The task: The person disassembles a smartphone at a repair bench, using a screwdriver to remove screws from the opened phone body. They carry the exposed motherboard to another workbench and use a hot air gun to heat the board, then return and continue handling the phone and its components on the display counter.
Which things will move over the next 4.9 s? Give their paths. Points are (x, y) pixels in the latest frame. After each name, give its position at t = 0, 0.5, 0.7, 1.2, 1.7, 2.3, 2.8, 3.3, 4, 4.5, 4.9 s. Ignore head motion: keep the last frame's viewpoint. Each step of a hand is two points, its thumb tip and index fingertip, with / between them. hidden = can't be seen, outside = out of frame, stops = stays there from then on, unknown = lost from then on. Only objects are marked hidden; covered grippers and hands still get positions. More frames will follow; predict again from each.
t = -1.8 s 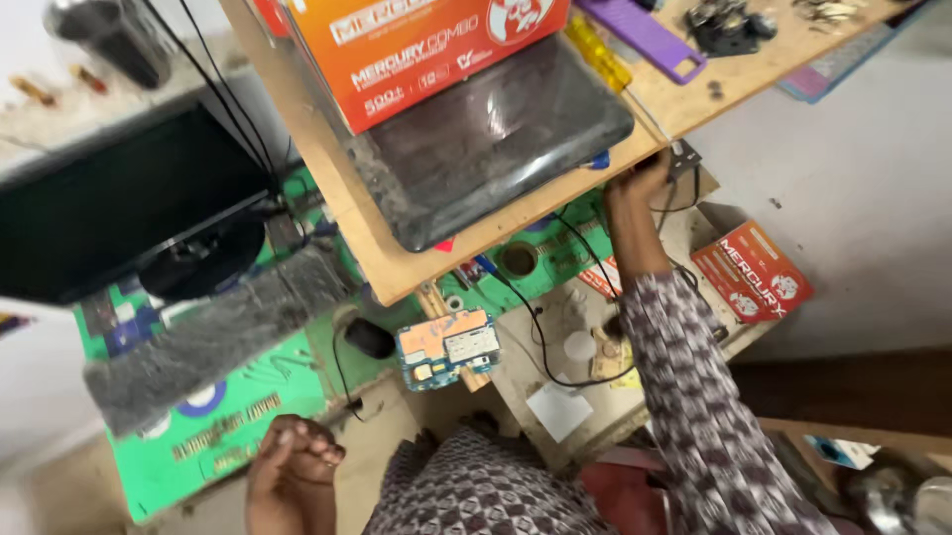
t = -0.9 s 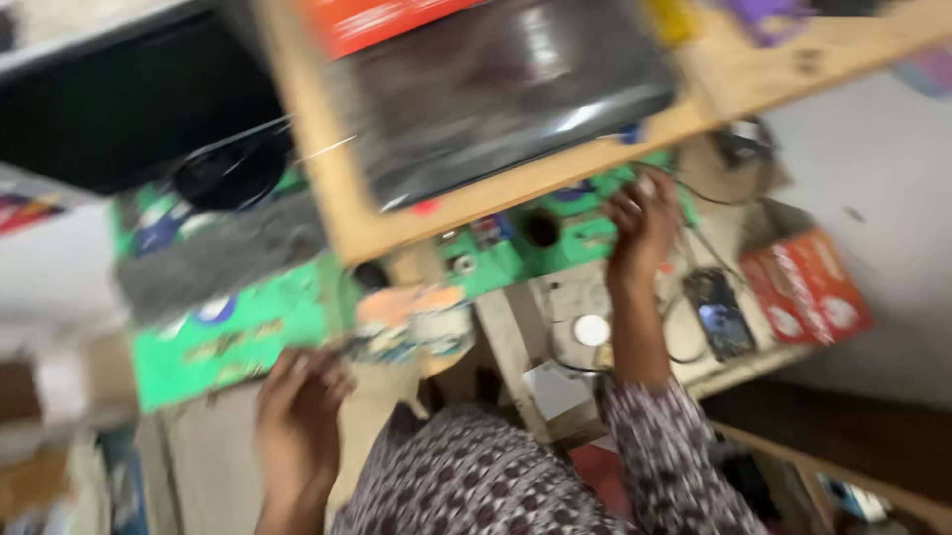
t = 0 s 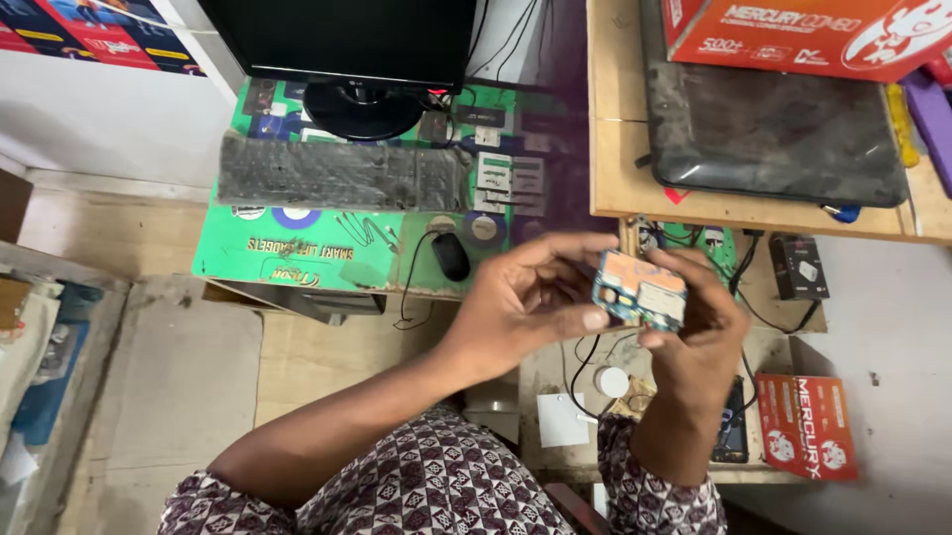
phone motherboard with copper and silver shields: (641, 291) (576, 378) (340, 309) outside outside outside outside outside outside outside outside
left hand: (603, 324)/(615, 245) (400, 323)/(410, 234) (255, 286)/(256, 250) outside outside outside outside outside outside outside outside
right hand: (639, 344)/(659, 255) (590, 409)/(636, 333) (401, 339)/(418, 279) (33, 287)/(36, 275) outside outside outside outside outside outside outside

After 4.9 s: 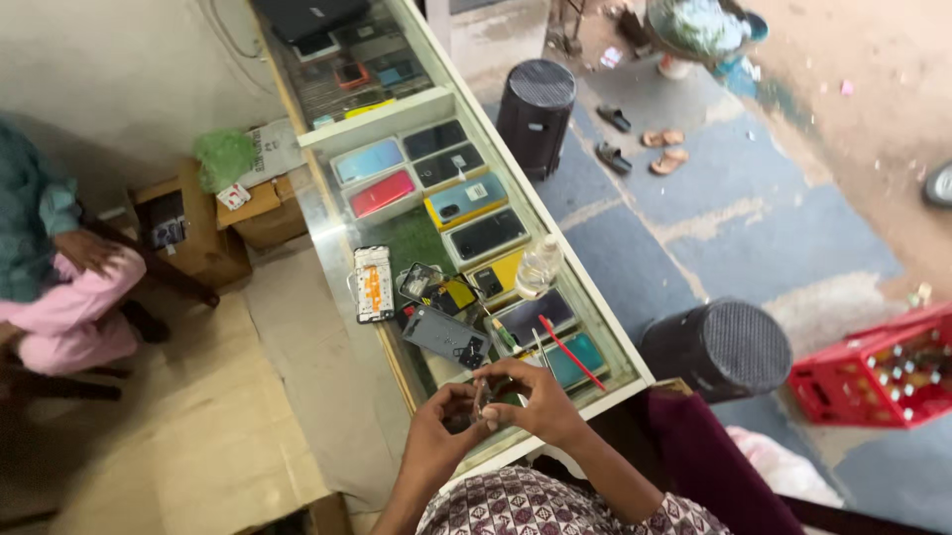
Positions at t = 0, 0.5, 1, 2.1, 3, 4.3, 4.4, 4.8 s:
phone motherboard with copper and silver shields: (482, 398) (483, 386) (482, 374) (539, 388) (486, 384) (469, 365) (464, 364) (463, 373)
left hand: (496, 421)/(484, 397) (499, 414)/(491, 392) (500, 403)/(487, 379) (549, 413)/(533, 395) (503, 395)/(471, 378) (468, 383)/(460, 374) (460, 382)/(452, 370) (453, 394)/(461, 373)
right hand: (485, 414)/(478, 377) (494, 400)/(486, 361) (493, 386)/(478, 353) (545, 400)/(521, 365) (519, 370)/(519, 358) (500, 362)/(494, 349) (508, 350)/(494, 346) (507, 370)/(496, 380)

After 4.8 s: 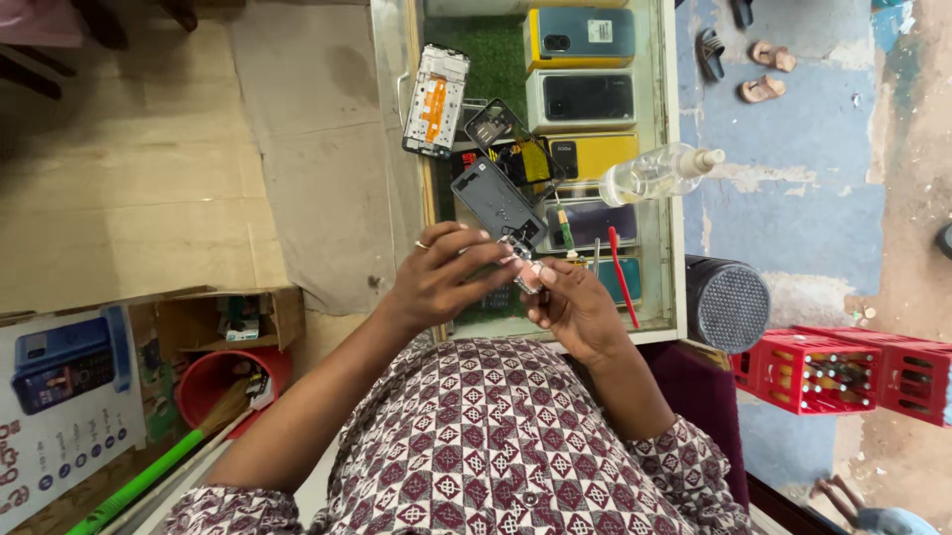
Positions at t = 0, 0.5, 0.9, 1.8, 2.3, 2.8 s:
phone motherboard with copper and silver shields: (521, 265) (494, 285) (498, 281) stops
opened silver phone body with orange strip: (436, 101) (436, 101) (436, 101) (443, 95) (446, 94) (383, 193)
left hand: (495, 279)/(516, 263) (454, 268)/(450, 244) (469, 286)/(469, 286) (464, 123)/(412, 64) (463, 124)/(422, 67) (414, 212)/(386, 174)
right hand: (551, 270)/(533, 274) (512, 296)/(509, 279) (512, 286)/(514, 267) (531, 278)/(540, 258) (533, 275)/(536, 265) (525, 295)/(535, 274)

